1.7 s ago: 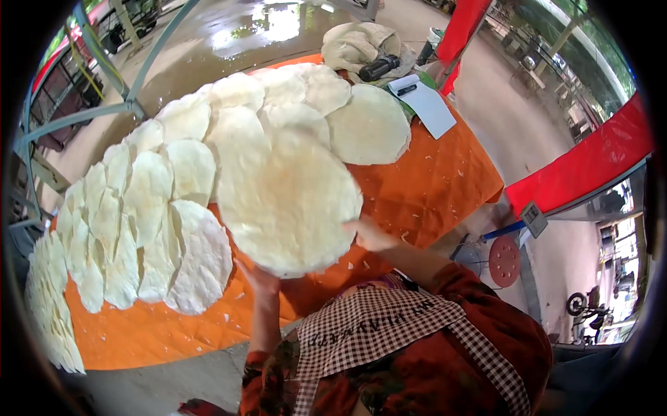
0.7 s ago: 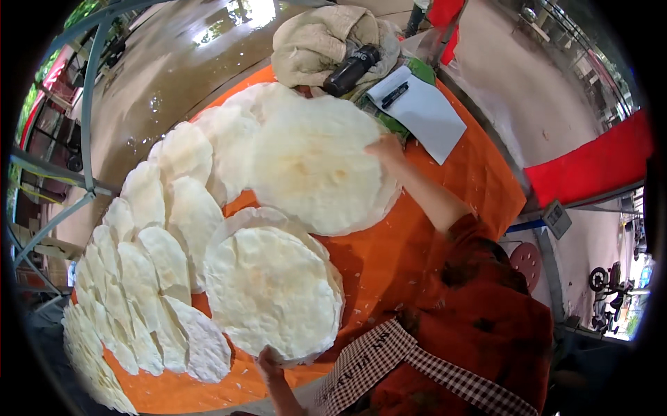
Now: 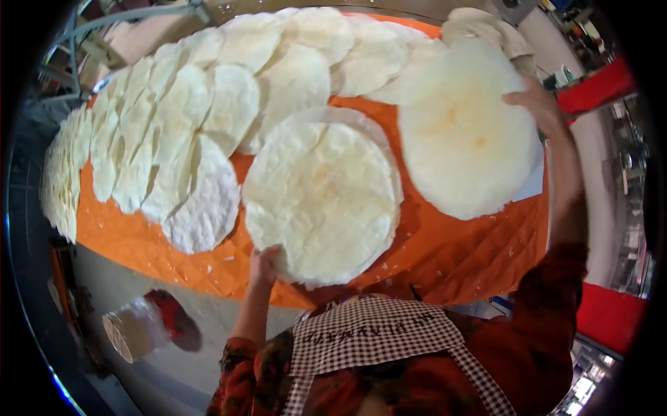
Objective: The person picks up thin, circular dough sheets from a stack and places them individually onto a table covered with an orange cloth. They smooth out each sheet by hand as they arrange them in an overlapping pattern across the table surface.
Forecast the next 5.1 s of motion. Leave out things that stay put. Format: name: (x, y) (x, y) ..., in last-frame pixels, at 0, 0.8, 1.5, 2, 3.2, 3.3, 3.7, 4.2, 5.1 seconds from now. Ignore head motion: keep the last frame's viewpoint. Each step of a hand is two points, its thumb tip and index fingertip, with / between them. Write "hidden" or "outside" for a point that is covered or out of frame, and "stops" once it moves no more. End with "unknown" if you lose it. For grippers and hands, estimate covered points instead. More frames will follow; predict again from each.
round dough sheet: (467, 130) (310, 196) (310, 196) (310, 196) hidden hidden hidden hidden hidden
round dough sheet: (172, 182) (172, 182) (173, 180) (207, 177) hidden hidden hidden hidden hidden
round dough sheet: (181, 112) (181, 112) (181, 112) (181, 112) (192, 108) (199, 105) (215, 115) hidden hidden
left hand: (276, 250)/(275, 236) (188, 245)/(180, 243) (191, 245)/(185, 241) (190, 247)/(183, 243) (221, 140)/(211, 127) (219, 132)/(213, 120) (239, 146)/(237, 135) (199, 82)/(200, 84) (302, 201)/(310, 193)
right hand: (509, 98)/(501, 85) (298, 169)/(297, 167) (195, 150)/(200, 151) (254, 142)/(260, 131) (395, 249)/(392, 255) (409, 264)/(402, 269) (401, 265)/(399, 264) (388, 280)/(391, 276) (377, 217)/(373, 208)

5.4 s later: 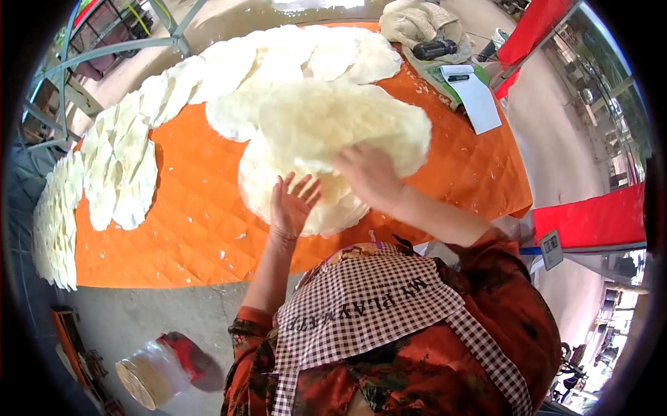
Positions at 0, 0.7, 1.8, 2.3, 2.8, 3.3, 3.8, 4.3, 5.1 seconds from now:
stack of round dough sheets: (328, 140) (320, 156) (322, 154) (320, 155) (322, 153) (313, 163) (327, 158) stops
left hand: (278, 178)/(298, 174) (293, 185)/(308, 176) (301, 175)/(312, 179) (303, 178)/(310, 176) (310, 188)/(305, 178) (303, 198)/(297, 190) (300, 188)/(297, 194) (301, 190)/(302, 192) (294, 194)/(285, 188)
right hand: (346, 169)/(343, 164) (318, 188)/(325, 178) (316, 178)/(320, 179) (314, 179)/(317, 183) (329, 174)/(332, 178) outside (342, 174)/(340, 174) (342, 191)/(342, 189) (347, 162)/(346, 164)

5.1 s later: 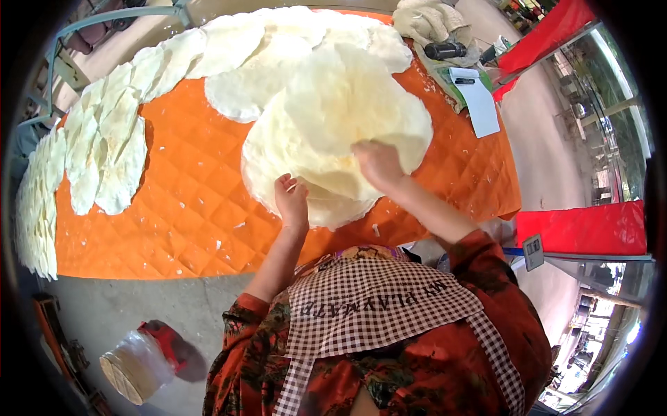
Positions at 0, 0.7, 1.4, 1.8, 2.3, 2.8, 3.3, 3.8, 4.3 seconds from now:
left hand: (300, 182)/(289, 175) (315, 178)/(315, 179) (328, 187)/(315, 172) (314, 186)/(294, 173) (313, 181)/(316, 176) (303, 173)/(296, 163) (293, 179)/(289, 174) (296, 181)/(296, 178) (304, 173)/(303, 169)
right hand: (362, 154)/(361, 156) (347, 171)/(345, 172) (354, 152)/(354, 154) (406, 69)/(408, 65) (357, 165)/(356, 164) (374, 122)/(378, 122) (346, 168)/(343, 168) (330, 178)/(329, 174) (343, 154)/(342, 155)

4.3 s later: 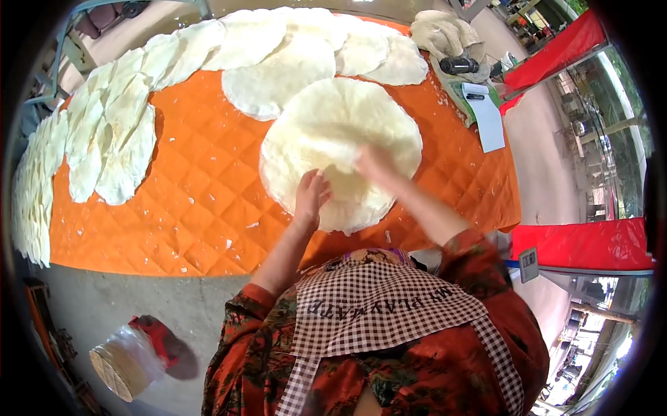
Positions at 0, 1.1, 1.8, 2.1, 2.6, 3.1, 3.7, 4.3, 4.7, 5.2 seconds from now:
stack of round dough sheets: (341, 148) (337, 150) (342, 145) (326, 160) (335, 154) (332, 154) (330, 158) (336, 152) (334, 161) (340, 148)
left hand: (322, 176)/(318, 172) (324, 185)/(322, 185) (327, 176)/(331, 173) (267, 195)/(258, 193) (289, 195)/(295, 191) (293, 199)/(300, 189) (313, 201)/(304, 190) (299, 194)/(288, 188) (319, 190)/(319, 193) (316, 195)/(318, 192)
right hand: (361, 160)/(358, 161) (374, 145)/(371, 147) (359, 176)/(355, 170) (380, 131)/(371, 126) (348, 180)/(344, 181) (329, 206)/(328, 201) (388, 99)/(378, 98) (354, 178)/(350, 175) (378, 122)/(372, 113) (354, 187)/(348, 187)

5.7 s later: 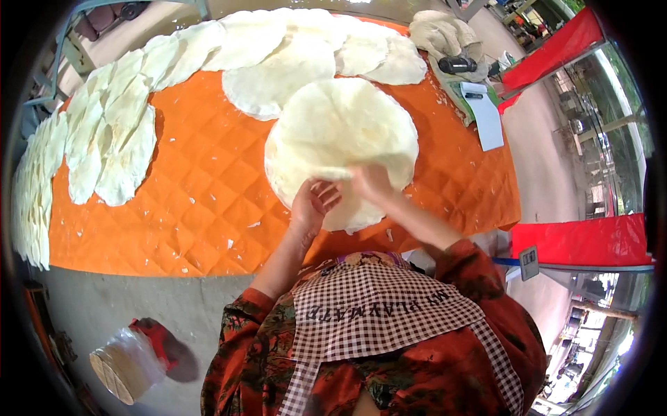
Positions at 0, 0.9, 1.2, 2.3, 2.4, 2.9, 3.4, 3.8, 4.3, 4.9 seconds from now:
stack of round dough sheets: (342, 146) (359, 108) (344, 163) (350, 159) (347, 163) (346, 164) (342, 167) (340, 168) (345, 169) (346, 167)
left hand: (312, 179)/(327, 178) (285, 166)/(297, 155) (292, 180)/(292, 175) (309, 186)/(302, 169) (309, 192)/(299, 175) (286, 146)/(290, 148) (278, 170)/(280, 168) (276, 169)/(277, 168) (277, 166)/(282, 163) (279, 167)/(287, 163)
right hand: (350, 180)/(351, 176) (445, 73)/(427, 54) (399, 140)/(391, 140) (400, 197)/(391, 191) (388, 199)/(391, 191) (390, 207)/(403, 194) (380, 194)/(394, 191) (384, 195)/(401, 194) (394, 194)/(396, 195) (398, 178)/(403, 175)

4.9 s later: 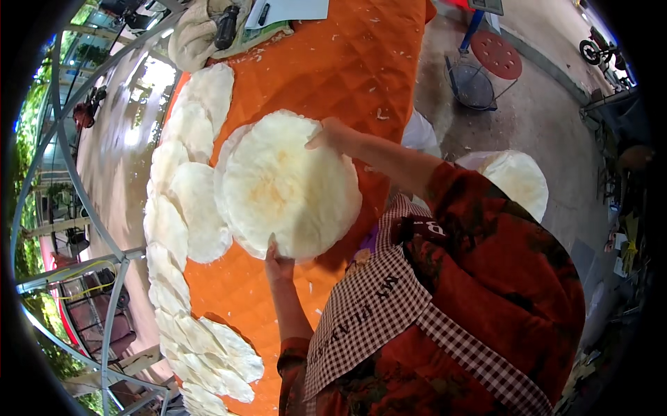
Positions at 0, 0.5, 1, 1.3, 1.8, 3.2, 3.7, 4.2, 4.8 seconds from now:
stack of round dough sheets: (290, 187) (291, 188) (288, 188) (287, 194) (287, 197) (296, 192) (448, 205) (520, 212) (500, 206)
left hand: (272, 244)/(274, 232) (267, 245)/(273, 230) (263, 239)/(266, 233) (269, 249)/(272, 241) (278, 260)/(272, 247) (255, 247)/(250, 235) (389, 200)/(383, 170) (513, 173)/(514, 162) (494, 166)/(497, 159)
right hand: (313, 142)/(315, 131) (330, 153)/(336, 148) (359, 172)/(364, 186) (349, 151)/(342, 169) (355, 145)/(333, 161) (331, 172)/(324, 150) (483, 230)/(485, 215) (512, 262)/(512, 255) (489, 249)/(487, 245)

